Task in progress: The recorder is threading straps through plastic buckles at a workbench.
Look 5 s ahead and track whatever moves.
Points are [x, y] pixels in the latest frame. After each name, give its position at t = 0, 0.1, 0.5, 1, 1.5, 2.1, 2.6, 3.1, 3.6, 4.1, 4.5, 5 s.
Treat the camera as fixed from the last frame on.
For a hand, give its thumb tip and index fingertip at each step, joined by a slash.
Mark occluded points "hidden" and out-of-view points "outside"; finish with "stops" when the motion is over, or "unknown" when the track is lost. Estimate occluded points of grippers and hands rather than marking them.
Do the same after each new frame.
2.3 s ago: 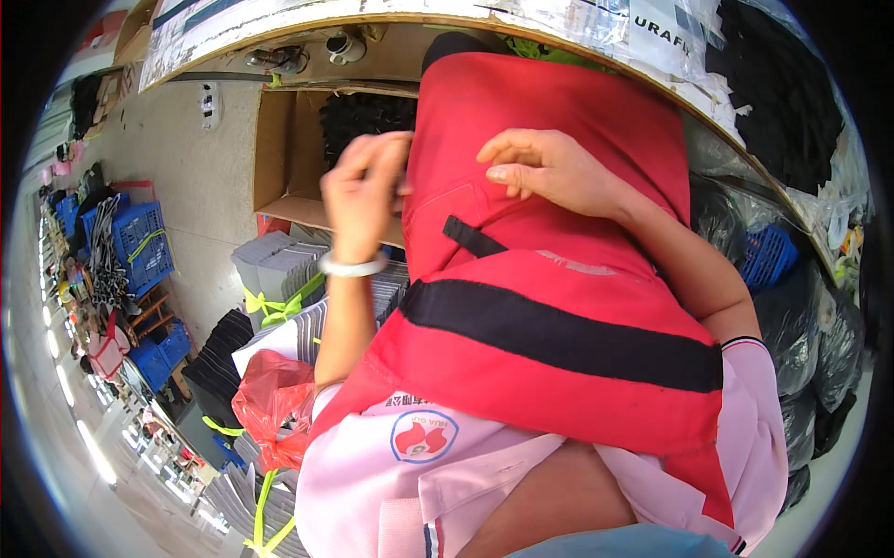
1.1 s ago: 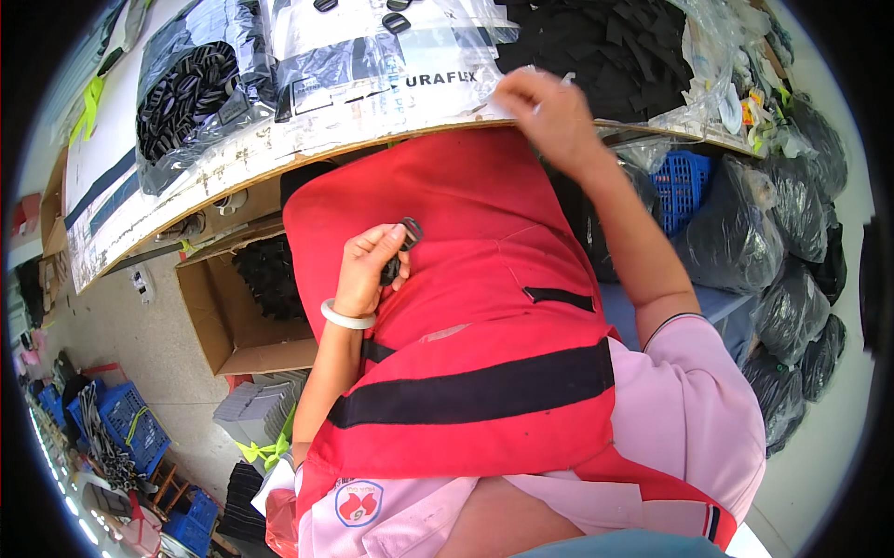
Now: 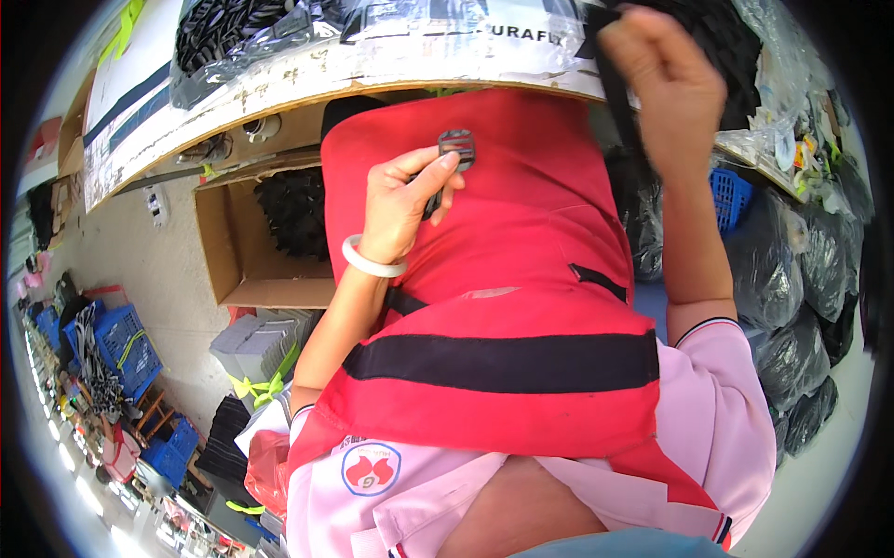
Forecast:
black webbing strap: [615, 86] [546, 172] [515, 188] [497, 189] [472, 167] [466, 220] [457, 200] [458, 203] [464, 196] [427, 224] hidden hidden
black plastic buckle: [457, 148] [465, 139] [459, 139] [450, 156] [443, 147] [463, 194] [451, 179] [465, 217] [470, 226] [430, 256] hidden hidden
left hand: [452, 157]/[464, 160] [457, 154]/[470, 151] [458, 162]/[458, 143] [443, 169]/[446, 154] [440, 155]/[445, 150] [450, 199]/[454, 187] [443, 192]/[444, 176] [452, 223]/[458, 210] [456, 233]/[462, 219] [411, 263]/[414, 251] [358, 209]/[372, 205] [432, 191]/[445, 194]
right hand: [608, 43]/[601, 41] [521, 111]/[515, 118] [480, 139]/[476, 163] [469, 139]/[455, 149] [473, 148]/[470, 143] [471, 174]/[472, 190] [465, 201]/[474, 214] [470, 185]/[464, 187] [475, 177]/[473, 176] [441, 195]/[437, 184] [401, 233]/[398, 231] [449, 176]/[450, 181]

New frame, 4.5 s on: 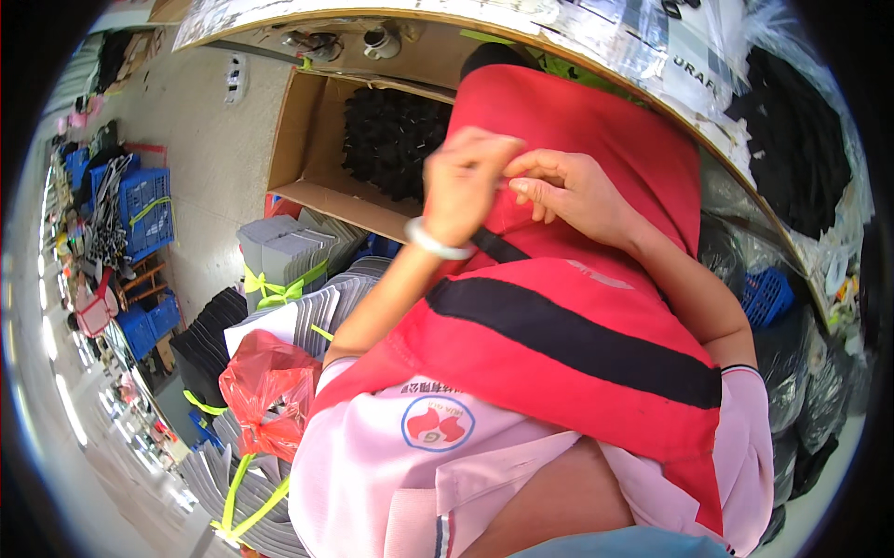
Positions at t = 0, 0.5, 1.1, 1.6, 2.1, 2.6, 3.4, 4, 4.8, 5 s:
black webbing strap: hidden hidden [760, 114] [641, 192] [623, 190] [612, 158] [593, 165] [531, 166] hidden hidden
black plastic buckle: hidden [569, 152] [605, 131] [601, 123] [596, 135] [600, 131] [596, 174] [521, 189] hidden hidden
left hand: [499, 141]/[509, 145] [564, 160]/[570, 169] [595, 138]/[595, 161] [595, 141]/[602, 136] [581, 136]/[593, 137] [592, 136]/[596, 130] [582, 178]/[593, 168] [500, 182]/[510, 174] [577, 151]/[586, 141] [584, 145]/[596, 140]
right hand: [528, 182]/[521, 181] [589, 153]/[584, 159] [757, 127]/[757, 116] [632, 136]/[616, 148] [615, 138]/[601, 136] [621, 146]/[623, 150] [612, 151]/[605, 151] [593, 159]/[592, 152] [741, 175]/[745, 161] [745, 168]/[748, 159]

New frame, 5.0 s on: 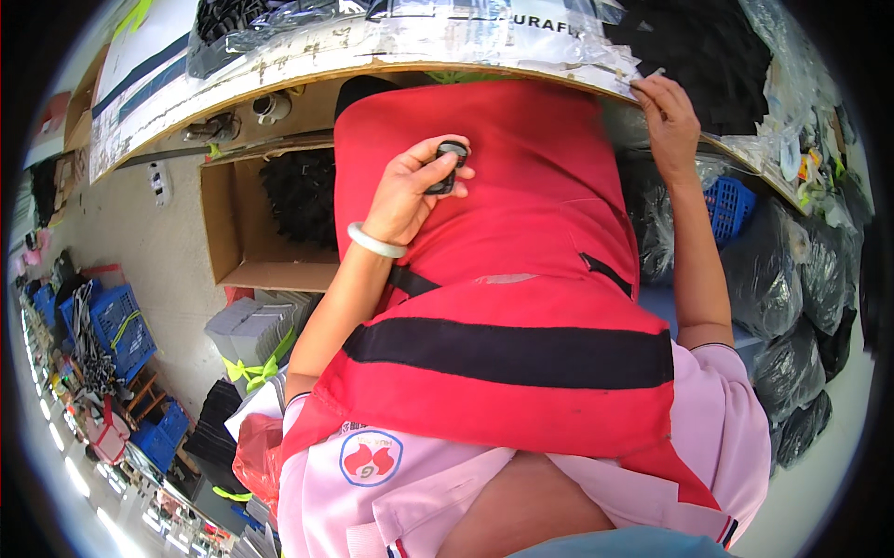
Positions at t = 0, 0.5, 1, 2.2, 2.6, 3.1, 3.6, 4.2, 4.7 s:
black webbing strap: [648, 84] [477, 145] [484, 173] [467, 151] [461, 160] [456, 176] [420, 198] hidden hidden
black plastic buckle: [453, 152] [450, 139] [455, 134] [446, 126] [444, 127] [458, 168] [410, 224] hidden hidden
left hand: [450, 153]/[463, 140] [464, 151]/[456, 128] [457, 155]/[459, 145] [437, 132]/[445, 125] [433, 134]/[432, 122] [443, 174]/[448, 162] [385, 225]/[392, 216] [296, 190]/[295, 170] [363, 190]/[364, 142]
right hand: [638, 93]/[637, 82] [470, 145]/[468, 150] [472, 145]/[473, 158] [475, 138]/[480, 150] [464, 155]/[478, 169] [467, 149]/[464, 158] [451, 174]/[448, 163] [647, 71]/[653, 47] [675, 77]/[675, 42]

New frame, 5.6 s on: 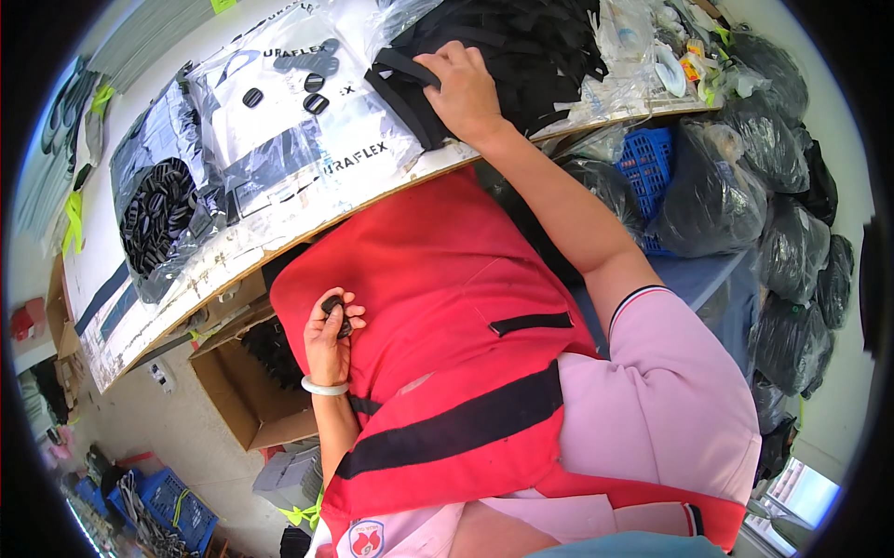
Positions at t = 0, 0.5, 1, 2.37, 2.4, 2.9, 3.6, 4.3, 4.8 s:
black webbing strap: hidden hidden [387, 62] [395, 307] [394, 312] [387, 309] [378, 307] [368, 299] [343, 305]
black plastic buckle: [332, 306] [337, 303] [340, 308] [329, 292] [330, 292] [326, 288] [317, 295] [334, 296] [319, 293]
left hand: [336, 307]/[340, 289] [342, 306]/[347, 304] [344, 309]/[346, 311] [337, 308]/[341, 306] [337, 308]/[339, 305] [336, 306]/[329, 299] [321, 311]/[314, 305] [334, 312]/[327, 302] [319, 304]/[324, 293]
right hand: [433, 87]/[422, 62] [467, 114]/[450, 80] [383, 72]/[398, 59] [348, 285]/[355, 292] [350, 292]/[357, 299] [342, 289]/[350, 300] [335, 290]/[343, 299] [332, 282]/[327, 288] [343, 301]/[362, 300]

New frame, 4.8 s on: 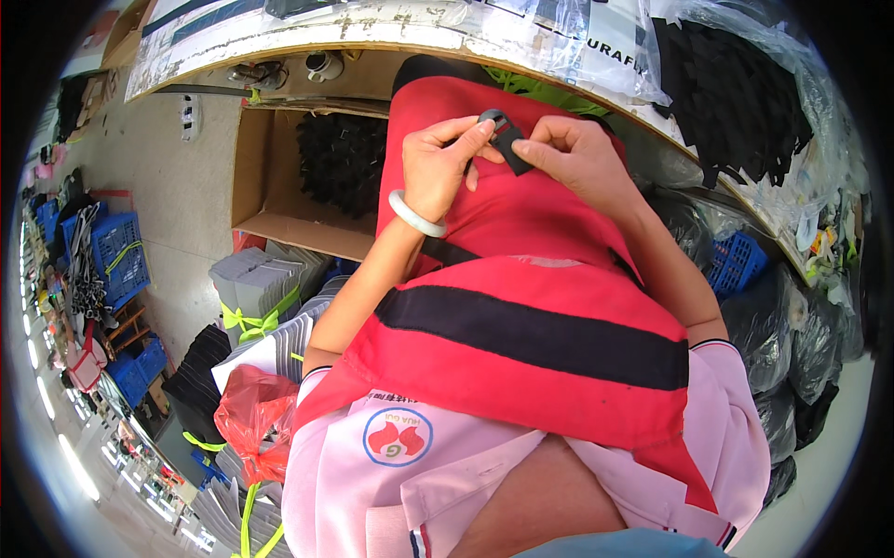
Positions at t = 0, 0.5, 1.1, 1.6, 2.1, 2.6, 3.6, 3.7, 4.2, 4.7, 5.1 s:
black plastic buckle: [493, 121] [499, 133] [508, 173] hidden hidden hidden hidden hidden hidden hidden hidden
black webbing strap: hidden hidden hidden hidden [678, 67] [524, 173] [526, 186] [522, 196] [520, 179] [500, 137] [502, 164]
black plastic buckle: hidden hidden hidden hidden [446, 132] [469, 142] [462, 128] [471, 130] [481, 141] [479, 130] [484, 136]
left hand: [489, 129]/[494, 125] [491, 146]/[492, 130] [490, 177]/[502, 166] [302, 191]/[300, 173] [451, 143]/[461, 113] [477, 154]/[480, 149] [472, 140]/[472, 126] [475, 141]/[476, 127] [475, 154]/[477, 143] [469, 135]/[481, 132] [474, 145]/[476, 132]
right hand: [524, 145]/[536, 159] [511, 141]/[516, 157] [522, 136]/[518, 138] [611, 120]/[613, 113] [686, 27]/[693, 29] [493, 147]/[493, 144] [488, 140]/[487, 153] [485, 150]/[484, 166] [496, 127]/[485, 129] [509, 129]/[502, 124] [505, 148]/[510, 157]

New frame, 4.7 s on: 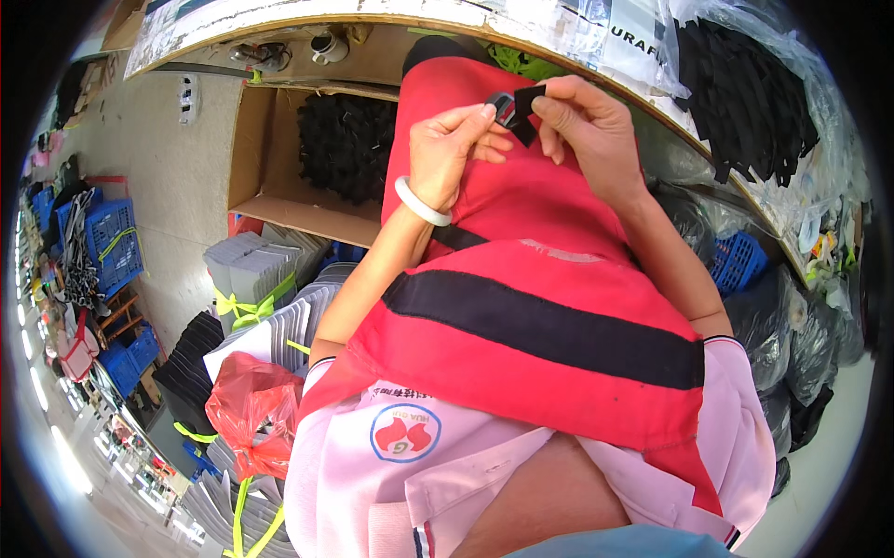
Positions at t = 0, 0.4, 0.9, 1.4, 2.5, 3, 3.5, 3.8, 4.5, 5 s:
black webbing strap: [524, 114] [523, 142] [513, 146] [506, 151] hidden hidden hidden hidden hidden hidden
black plastic buckle: [500, 107] [506, 114] [513, 135] [508, 152] hidden hidden hidden hidden hidden hidden
handful of black plastic buckles: hidden hidden hidden hidden outside outside outside [638, 8] outside outside
clear Duraflex plastic bag: [603, 20] [603, 20] [603, 20] [603, 20] [603, 20] outside outside outside outside outside
left hand: [491, 111]/[501, 110] [496, 122]/[497, 109] [499, 152]/[504, 136] [498, 163]/[504, 147] outside outside [655, 3]/outside [644, 22]/outside [651, 13]/outside outside
right hand: [536, 106]/[528, 101] [529, 127]/[532, 136] [530, 122]/[516, 130] [520, 128]/[524, 124] [539, 157]/[533, 153] [534, 154]/[526, 151] [532, 149]/[522, 148] [539, 143]/[530, 143] [544, 141]/[536, 143] [644, 88]/[637, 74]

